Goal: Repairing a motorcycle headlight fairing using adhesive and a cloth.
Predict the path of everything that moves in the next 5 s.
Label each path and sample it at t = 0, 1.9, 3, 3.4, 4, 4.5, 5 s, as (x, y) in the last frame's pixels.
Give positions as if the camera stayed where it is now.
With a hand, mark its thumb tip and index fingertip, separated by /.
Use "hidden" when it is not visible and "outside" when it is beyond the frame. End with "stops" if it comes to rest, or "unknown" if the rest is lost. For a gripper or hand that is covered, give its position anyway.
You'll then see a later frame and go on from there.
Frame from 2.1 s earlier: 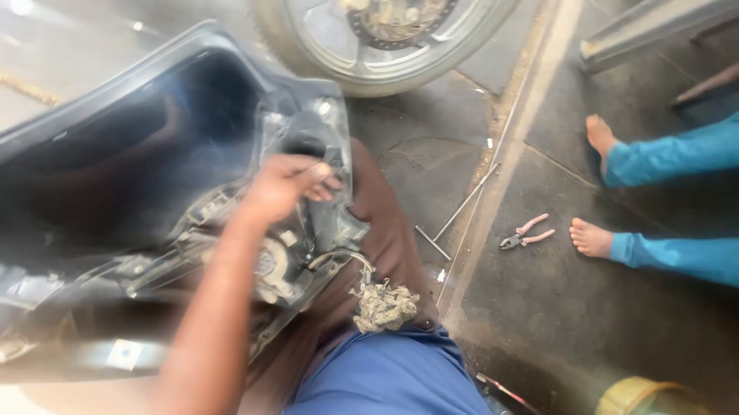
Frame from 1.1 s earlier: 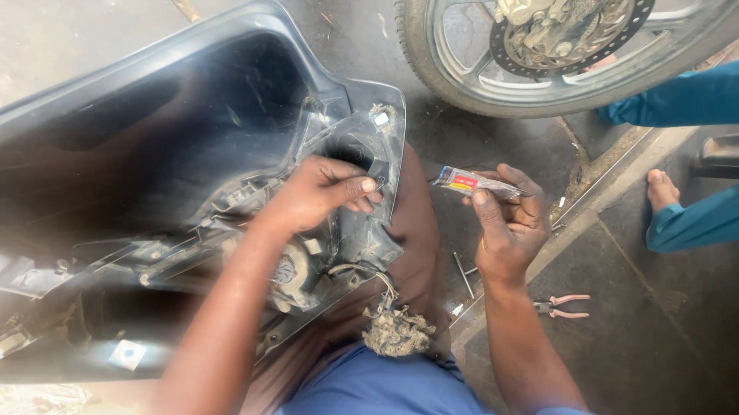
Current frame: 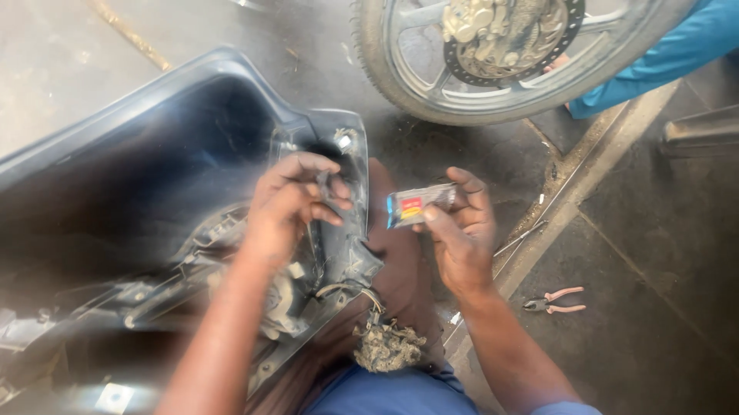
silver foil glue packet with red and yellow label: (420, 205) hidden (319, 249) (346, 204) (366, 191) (370, 194) (374, 207)
right hand: (432, 211)/(449, 173) (463, 215)/(473, 205) (444, 222)/(467, 202) (450, 199)/(468, 170) (386, 208)/(390, 192) (383, 216)/(386, 204) (400, 207)/(390, 201)

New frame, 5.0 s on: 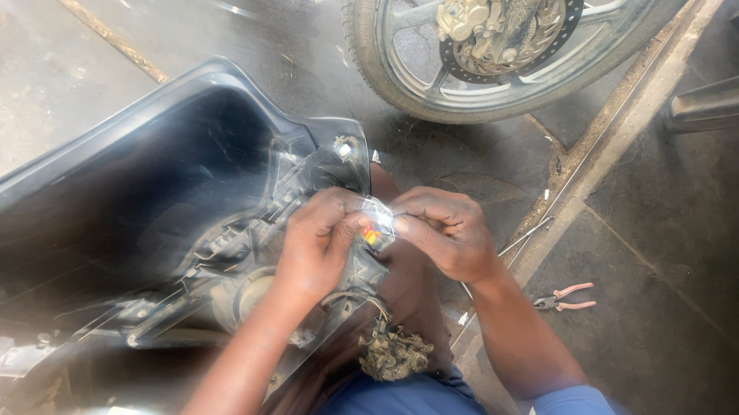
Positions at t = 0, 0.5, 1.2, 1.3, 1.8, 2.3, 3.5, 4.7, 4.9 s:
silver foil glue packet with red and yellow label: (375, 224) (387, 209) (361, 214) (357, 218) (341, 207) (387, 194) (390, 210) (366, 204) (363, 202)
left hand: (364, 215)/(368, 211) (372, 213)/(362, 205) (362, 224)/(362, 217) (360, 227)/(355, 227) (340, 214)/(338, 210) (349, 212)/(329, 199) (350, 205)/(351, 205) (336, 193)/(338, 202) (334, 195)/(335, 200)
right hand: (402, 223)/(392, 217) (398, 214)/(396, 206) (361, 228)/(379, 215) (355, 235)/(375, 219) (366, 214)/(370, 197) (419, 184)/(418, 175) (397, 215)/(390, 205) (389, 206)/(380, 187) (383, 208)/(378, 184)

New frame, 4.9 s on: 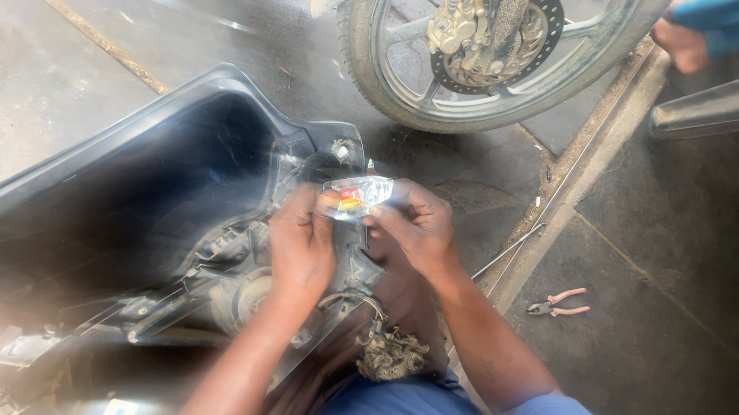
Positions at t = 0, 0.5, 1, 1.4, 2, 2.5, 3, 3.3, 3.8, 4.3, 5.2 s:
silver foil glue packet with red and yellow label: (356, 197) (334, 178) (410, 208) (406, 189) stops
small white glue tube: hidden (389, 190) (457, 194) (485, 203) (389, 218) (344, 180) stops
left hand: (329, 196)/(331, 200) (304, 183)/(316, 196) (355, 198)/(355, 196) (345, 191)/(347, 192) (376, 230)/(380, 214) (341, 194)/(347, 200) (341, 190)/(346, 195) stops
right hand: (378, 208)/(373, 186) (406, 203)/(406, 185) (432, 198)/(430, 197) (484, 213)/(484, 197) (400, 225)/(392, 204) (376, 221)/(407, 137) (377, 208)/(394, 143) (380, 207)/(398, 151) (387, 206)/(429, 132) (378, 218)/(414, 135) (348, 231)/(423, 131)

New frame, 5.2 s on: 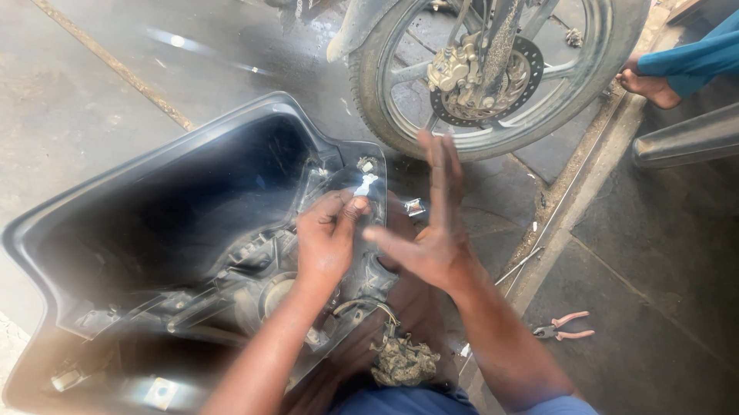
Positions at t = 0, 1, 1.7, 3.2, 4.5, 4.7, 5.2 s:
small white glue tube: (364, 187) (413, 207) (425, 219) (413, 226) (441, 205) (434, 207) (481, 194)
left hand: (362, 201)/(364, 203) (349, 220)/(363, 206) (353, 222)/(350, 206) (359, 218)/(364, 195) (359, 217)/(358, 212) (364, 219)/(361, 214) (357, 218)/(353, 209)
right hand: (368, 230)/(434, 146) (432, 194)/(431, 184) (435, 201)/(434, 192) (418, 216)/(407, 207) (416, 199)/(418, 186) (410, 202)/(413, 188) (454, 178)/(524, 147)

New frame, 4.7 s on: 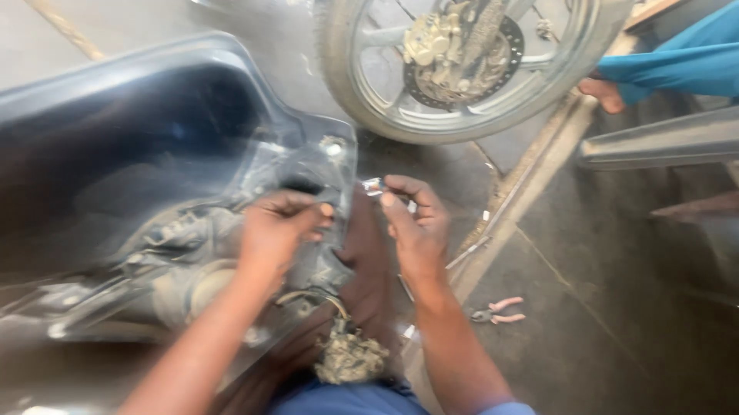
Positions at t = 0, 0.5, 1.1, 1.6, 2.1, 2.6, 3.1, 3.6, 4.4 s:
small white glue tube: (411, 206) (470, 202) (446, 205) (439, 207) (400, 220) (404, 207) (403, 206) (405, 207) (384, 227)
left hand: (331, 211)/(327, 204) (323, 209)/(319, 198) (332, 204)/(328, 201) (334, 208)/(328, 202) (337, 210)/(321, 203) (344, 214)/(336, 199) (341, 210)/(320, 177) (339, 211)/(322, 176) (375, 243)/(375, 226)
right hand: (386, 199)/(389, 182) (442, 181)/(522, 156) (421, 185)/(451, 161) (413, 193)/(433, 168) (406, 205)/(406, 188) (412, 213)/(412, 183) (410, 211)/(412, 181) (411, 211)/(411, 182) (389, 233)/(390, 192)

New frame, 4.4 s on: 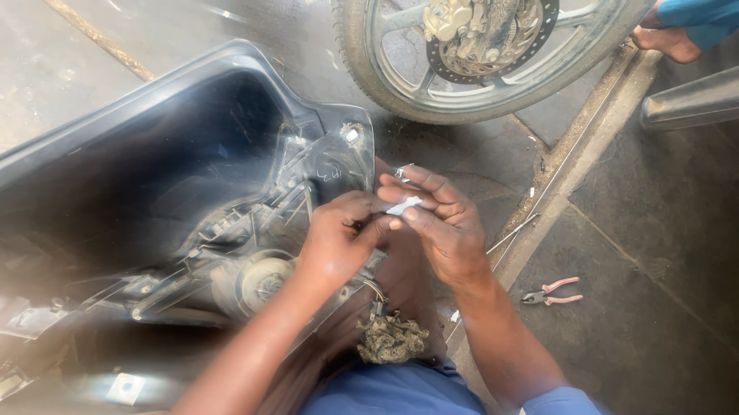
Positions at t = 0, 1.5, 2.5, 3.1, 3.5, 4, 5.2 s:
small white glue tube: (403, 206) (368, 191) (373, 195) (359, 183) (329, 177) (317, 177) (319, 164)
left hand: (396, 223)/(394, 206) (367, 208)/(359, 203) (372, 208)/(371, 192) (347, 187)/(362, 196) (323, 181)/(343, 184) (310, 178)/(333, 183) (312, 177)/(321, 167)
right hand: (409, 212)/(405, 171) (389, 213)/(413, 162) (397, 192)/(395, 183) (380, 181)/(374, 170) (339, 173)/(329, 161) (337, 164)/(310, 160) (334, 159)/(332, 150)

